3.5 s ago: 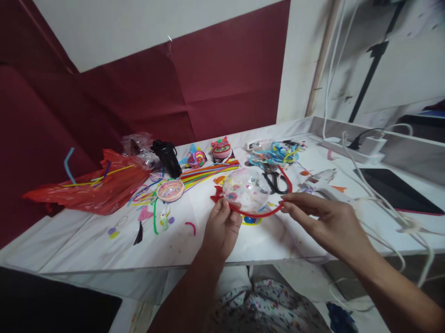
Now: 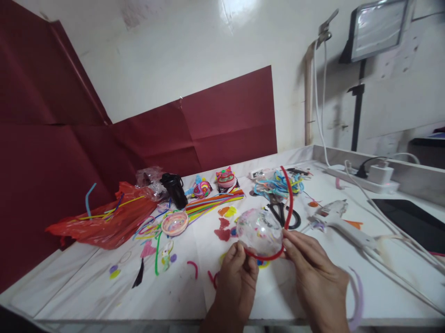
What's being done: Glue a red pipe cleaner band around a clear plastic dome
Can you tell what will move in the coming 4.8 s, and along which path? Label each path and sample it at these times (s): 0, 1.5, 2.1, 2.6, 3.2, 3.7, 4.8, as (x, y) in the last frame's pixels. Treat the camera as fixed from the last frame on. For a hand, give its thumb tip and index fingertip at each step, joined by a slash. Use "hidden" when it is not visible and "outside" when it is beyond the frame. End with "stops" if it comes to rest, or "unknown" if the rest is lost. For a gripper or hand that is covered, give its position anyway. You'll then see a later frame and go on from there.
long red pipe cleaner: (286, 231) (285, 236) (280, 238) (279, 243) (279, 238) (275, 235) (272, 236)
right hand: (284, 242)/(284, 233) (284, 239)/(288, 226) (284, 242)/(281, 236) (284, 246)/(278, 240) (286, 241)/(275, 240) (281, 238)/(268, 238) (280, 239)/(263, 237)

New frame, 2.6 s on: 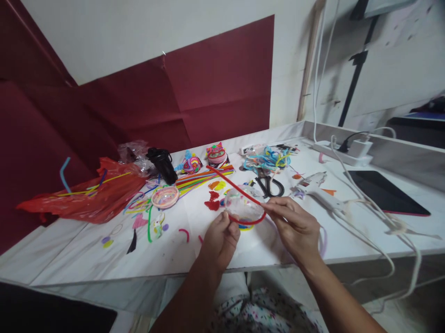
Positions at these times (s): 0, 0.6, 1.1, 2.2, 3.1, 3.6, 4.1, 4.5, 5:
clear plastic dome: (244, 204) (245, 202) (241, 201) (242, 200) (237, 202) (237, 202) (235, 202) (234, 203) (230, 198)
long red pipe cleaner: (264, 208) (264, 205) (260, 203) (258, 203) (253, 204) (252, 204) (251, 204) (249, 204) (246, 202)
left hand: (230, 212)/(229, 215) (232, 209)/(230, 213) (230, 207)/(226, 212) (229, 207)/(225, 210) (229, 205)/(223, 212) (230, 204)/(226, 212) (231, 203)/(226, 211) (228, 203)/(226, 212) (222, 200)/(214, 203)
right hand: (268, 211)/(263, 205) (270, 206)/(260, 206) (265, 204)/(253, 205) (264, 205)/(249, 204) (261, 205)/(241, 207) (262, 205)/(242, 208) (258, 205)/(240, 206) (258, 205)/(240, 207) (254, 201)/(236, 203)

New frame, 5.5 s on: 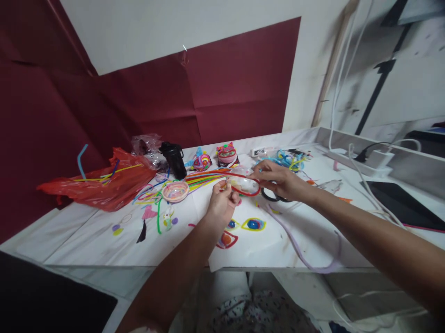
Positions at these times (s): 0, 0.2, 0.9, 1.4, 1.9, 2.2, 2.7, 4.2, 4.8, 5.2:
clear plastic dome: (243, 180) (251, 180) (257, 184) (265, 185) (268, 184) (269, 185) (269, 191) (278, 190) stops
long red pipe cleaner: (257, 182) (266, 183) (274, 184) (283, 186) (287, 186) (287, 187) (286, 191) (293, 188) stops
left hand: (235, 185)/(227, 181) (239, 185)/(233, 182) (244, 189)/(239, 185) (253, 193)/(249, 190) (257, 191)/(252, 192) (257, 193)/(255, 193) (258, 199)/(253, 195) (269, 195)/(282, 194) (267, 195)/(278, 193) (267, 193)/(270, 195)
right hand: (261, 182)/(247, 178) (267, 183)/(256, 177) (274, 190)/(279, 176) (282, 191)/(285, 180) (285, 191)/(288, 179) (287, 191)/(291, 179) (285, 191)/(291, 181) (291, 190)/(298, 179) (293, 192)/(297, 181) (295, 193)/(299, 180)

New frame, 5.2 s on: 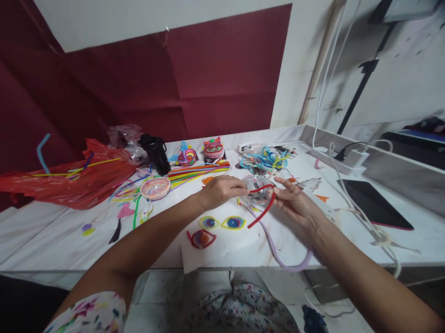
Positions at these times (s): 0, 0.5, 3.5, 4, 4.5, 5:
left hand: (244, 193)/(247, 195) (235, 188)/(252, 195) (239, 187)/(246, 190) (239, 185)/(246, 188) (240, 186)/(247, 186) (233, 173)/(229, 170)

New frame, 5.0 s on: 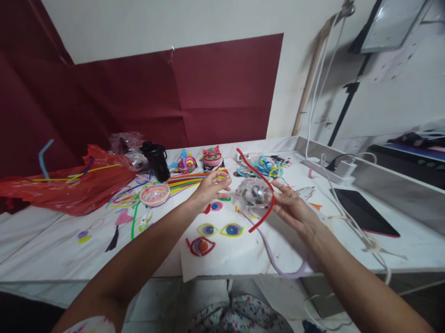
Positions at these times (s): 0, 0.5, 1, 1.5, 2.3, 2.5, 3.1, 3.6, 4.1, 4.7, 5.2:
clear plastic dome: (254, 195) (239, 193) (232, 194) (205, 190) (192, 193) (191, 192) (211, 206) (236, 234) (245, 233) (245, 231) (243, 225)
long red pipe cleaner: (273, 192) (257, 191) (250, 196) (253, 200) (263, 198) (273, 200) (276, 203) stops
left hand: (233, 181)/(229, 179) (229, 192)/(225, 192) (221, 195)/(218, 196) (199, 193)/(196, 194) (183, 202)/(182, 199) (182, 204)/(181, 199) (200, 215)/(197, 214) (229, 247)/(226, 243) (245, 253)/(239, 242) (245, 252)/(237, 240) (241, 247)/(234, 235)
right hand: (272, 197)/(275, 183) (258, 193)/(259, 183) (249, 201)/(252, 190) (252, 202)/(256, 196) (261, 201)/(265, 194) (270, 201)/(274, 193) (276, 211)/(275, 204) (250, 258)/(250, 260) (256, 264)/(257, 249) (259, 259)/(255, 275) (257, 255)/(254, 270)

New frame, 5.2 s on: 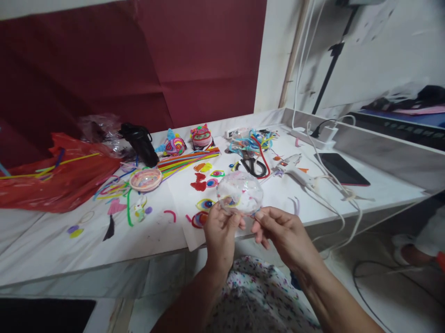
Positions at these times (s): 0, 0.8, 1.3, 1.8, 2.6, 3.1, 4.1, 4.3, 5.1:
clear plastic dome: (240, 192) (249, 195) (242, 192) (237, 192) (241, 194) (192, 185) (191, 184) (195, 186) (195, 179)
left hand: (240, 212)/(232, 203) (254, 217)/(245, 214) (249, 210)/(241, 212) (244, 210)/(236, 209) (242, 206)/(234, 210) (195, 204)/(187, 205) (194, 196)/(191, 199) (194, 194)/(194, 196) (191, 193)/(190, 193)
right hand: (256, 215)/(254, 229) (269, 217)/(270, 228) (267, 222)/(267, 233) (254, 209)/(255, 218) (289, 225)/(288, 232) (289, 205)/(280, 203) (240, 178)/(239, 182) (242, 177)/(242, 182) (260, 193)/(257, 194)

